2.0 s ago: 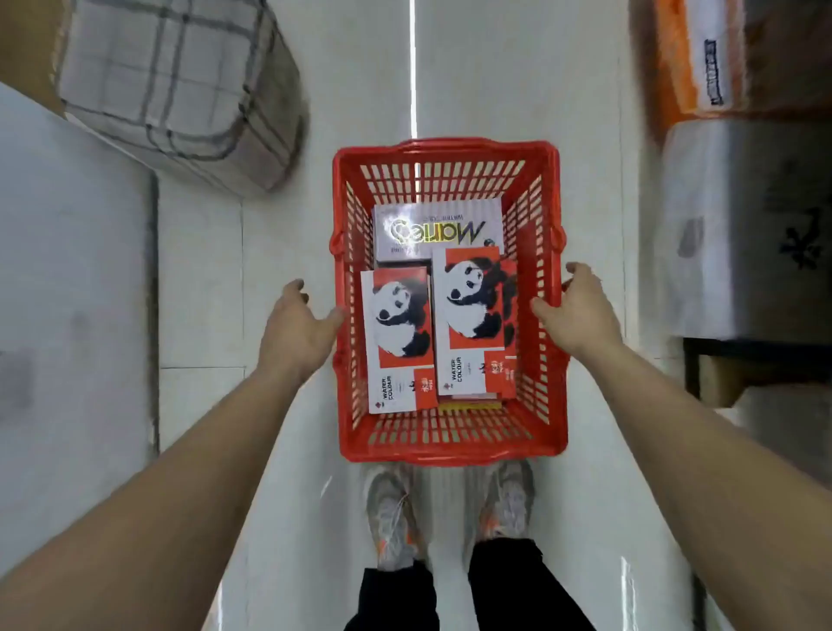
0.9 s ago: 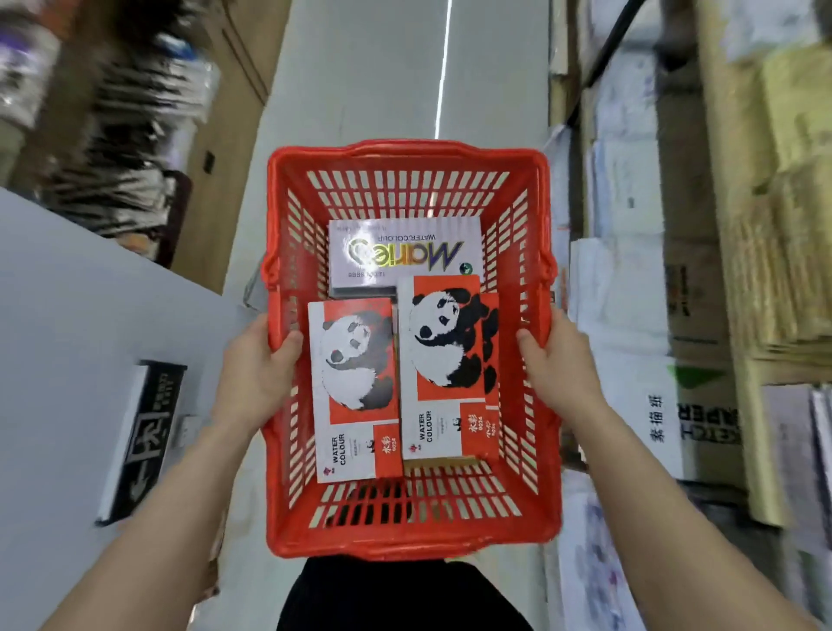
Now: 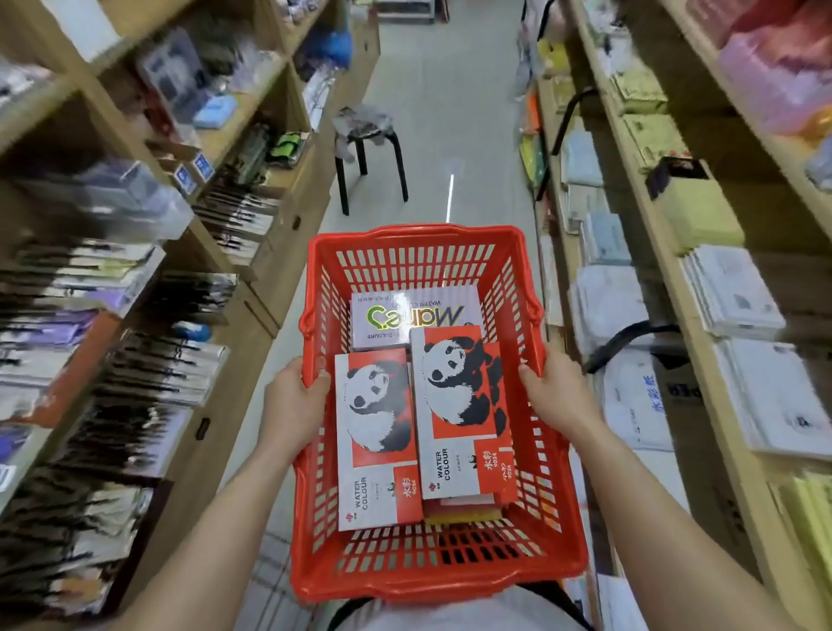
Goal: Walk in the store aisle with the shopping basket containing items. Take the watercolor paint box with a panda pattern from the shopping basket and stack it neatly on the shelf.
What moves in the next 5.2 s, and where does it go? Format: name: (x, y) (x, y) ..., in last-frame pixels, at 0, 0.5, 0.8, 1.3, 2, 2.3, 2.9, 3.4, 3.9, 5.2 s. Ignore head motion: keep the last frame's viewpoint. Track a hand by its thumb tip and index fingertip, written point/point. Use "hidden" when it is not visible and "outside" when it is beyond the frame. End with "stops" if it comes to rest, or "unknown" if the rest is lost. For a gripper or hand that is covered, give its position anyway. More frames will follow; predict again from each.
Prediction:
red plastic shopping basket: (429, 410) (402, 172) (376, 86) (371, 21) (348, 20) (351, 38) (344, 23) stops
stack of panda watercolour boxes: (460, 411) (460, 411) (460, 411) (460, 411) (460, 411) (460, 411) (460, 411) (363, 72) (369, 46) (379, 48)
stack of panda watercolour boxes: (378, 438) (378, 438) (378, 438) (378, 438) (378, 438) (378, 438) (378, 438) (378, 438) (340, 78) (358, 89)
left hand: (324, 367)/(328, 365) (325, 171)/(330, 171) (315, 93)/(319, 94) (323, 38)/(326, 36) (318, 40)/(320, 39) (324, 60)/(326, 61) (328, 51)/(325, 49) (354, 79)/(352, 78) (347, 80)/(339, 77) (359, 87)/(336, 94)
right hand: (521, 359)/(517, 351) (464, 150)/(463, 151) (432, 79)/(433, 82) (414, 30)/(413, 32) (386, 37)/(389, 40) (385, 56)/(388, 59) (368, 50)/(372, 47) (360, 68)/(377, 80) (366, 44)/(379, 53) (377, 48)/(390, 52)

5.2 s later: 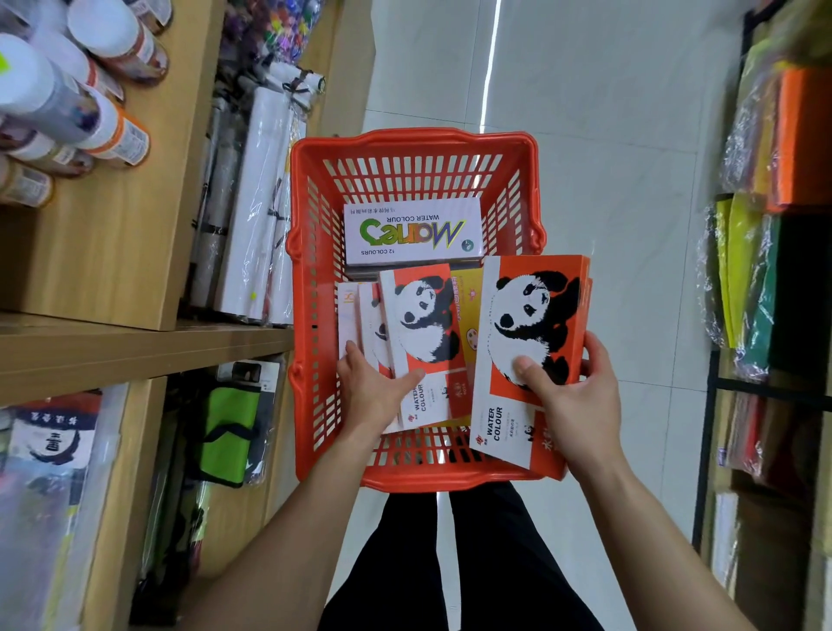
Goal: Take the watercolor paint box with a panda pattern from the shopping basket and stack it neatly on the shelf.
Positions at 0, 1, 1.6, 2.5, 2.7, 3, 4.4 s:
stack of panda watercolour boxes: (530, 364) (512, 444) hidden hidden hidden hidden hidden
stack of panda watercolour boxes: (416, 346) (319, 446) hidden hidden hidden hidden hidden
left hand: (423, 369)/(347, 343) (289, 493)/(243, 409) unknown
right hand: (520, 359)/(560, 332) (497, 442)/(547, 371) unknown

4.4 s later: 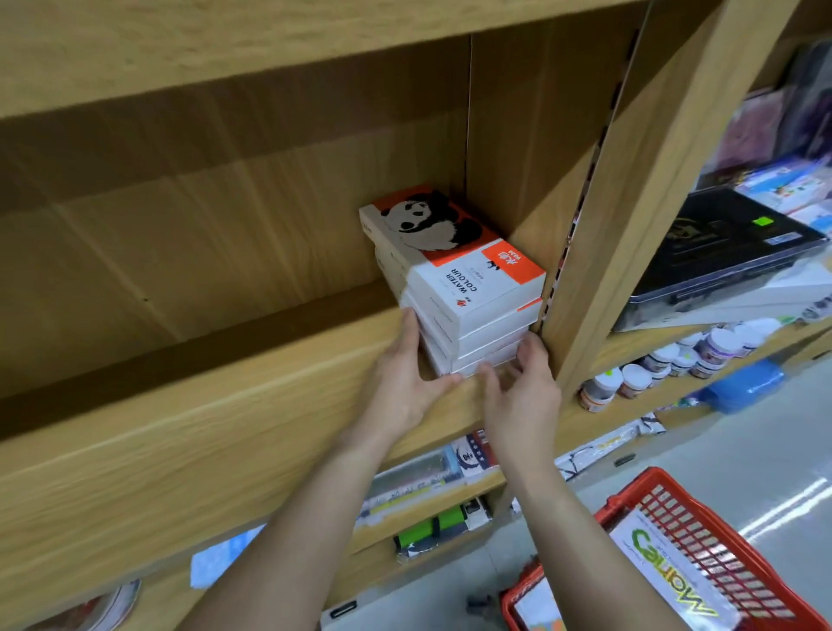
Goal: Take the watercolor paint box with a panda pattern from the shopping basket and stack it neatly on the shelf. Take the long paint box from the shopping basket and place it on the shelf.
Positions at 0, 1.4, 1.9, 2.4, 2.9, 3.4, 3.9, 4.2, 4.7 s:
stack of long white paint boxes with colourful landscape: (539, 609) (539, 609) (539, 609) (539, 609) (554, 615) (557, 616) (562, 617) (569, 606) outside
left hand: (462, 376)/(411, 299) (541, 558)/(546, 542) (587, 554)/(581, 526) (576, 542)/(591, 528) (574, 541)/(592, 528) (576, 540)/(593, 526) (574, 539)/(595, 526) (573, 540)/(590, 526) outside/(625, 576)
right hand: (487, 365)/(520, 333) (683, 622)/(705, 613) (627, 611)/(645, 604) (587, 566)/(610, 569) (582, 562)/(593, 558) (577, 572)/(594, 553) (587, 584)/(602, 567) (585, 577)/(607, 572) outside/(677, 605)

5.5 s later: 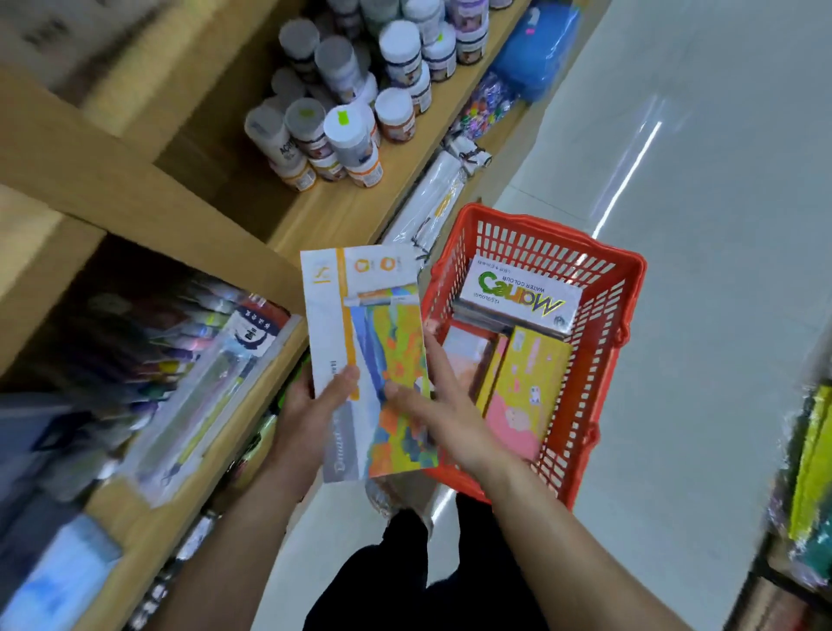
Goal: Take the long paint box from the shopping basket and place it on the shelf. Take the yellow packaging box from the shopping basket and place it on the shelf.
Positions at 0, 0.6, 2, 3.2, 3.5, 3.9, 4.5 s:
stack of long white paint boxes with colourful landscape: (369, 362) outside outside hidden hidden hidden hidden
stack of yellow and pink paint boxes: (525, 393) (525, 393) (525, 393) (525, 393) (520, 394) (525, 395) (466, 368)
left hand: (357, 373)/(356, 361) outside outside (498, 396)/(468, 363) (521, 401)/(483, 364) (535, 399)/(496, 352) (462, 369)/(436, 305)
right hand: (384, 385)/(402, 329) outside/(73, 497) outside/(30, 418) (584, 407)/(604, 376) (562, 410)/(609, 377) (561, 405)/(610, 373) (561, 401)/(594, 380)

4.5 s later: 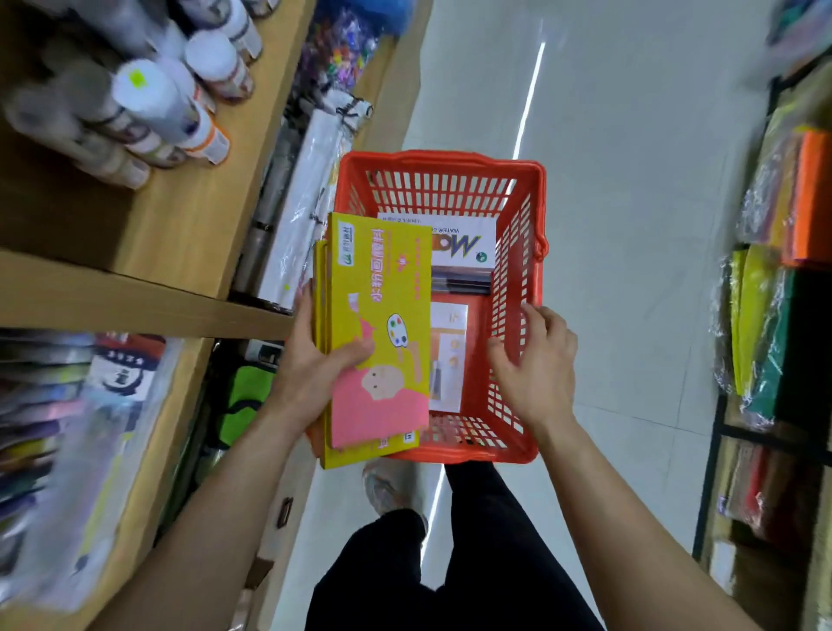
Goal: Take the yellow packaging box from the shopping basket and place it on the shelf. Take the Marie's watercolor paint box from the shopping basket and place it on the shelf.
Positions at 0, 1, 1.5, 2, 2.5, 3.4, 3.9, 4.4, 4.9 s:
stack of yellow and pink paint boxes: (377, 338) outside hidden hidden hidden hidden hidden hidden hidden

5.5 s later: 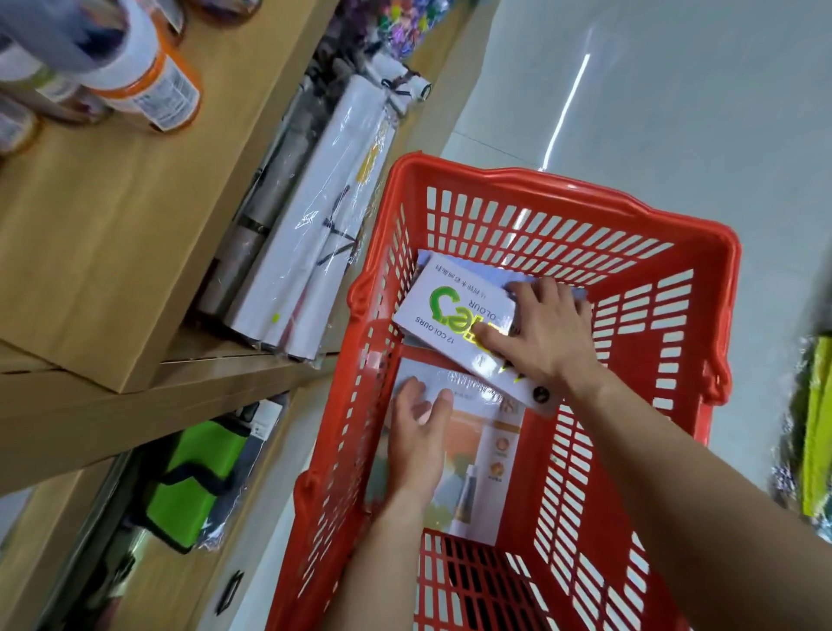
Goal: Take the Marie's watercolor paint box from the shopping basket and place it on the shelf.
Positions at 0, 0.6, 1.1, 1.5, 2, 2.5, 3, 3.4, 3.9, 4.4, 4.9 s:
stack of Marie's watercolour boxes: (478, 332) (483, 352) (483, 360) (487, 357) (485, 356) (485, 357) (482, 361) (482, 377) (571, 576) hidden hidden
left hand: (446, 394)/(419, 378) (468, 380)/(454, 360) (458, 373)/(449, 348) (467, 373)/(447, 348) (468, 368)/(449, 341) (467, 368)/(449, 345) (457, 366)/(452, 349) (455, 355)/(453, 339) (510, 510)/(482, 436) unknown
right hand: (478, 320)/(510, 293) (474, 324)/(519, 286) (468, 329)/(517, 302) (473, 324)/(506, 298) (472, 323)/(502, 307) (470, 320)/(496, 300) (467, 326)/(477, 317) (474, 354)/(497, 317) (576, 483)/(563, 385) unknown

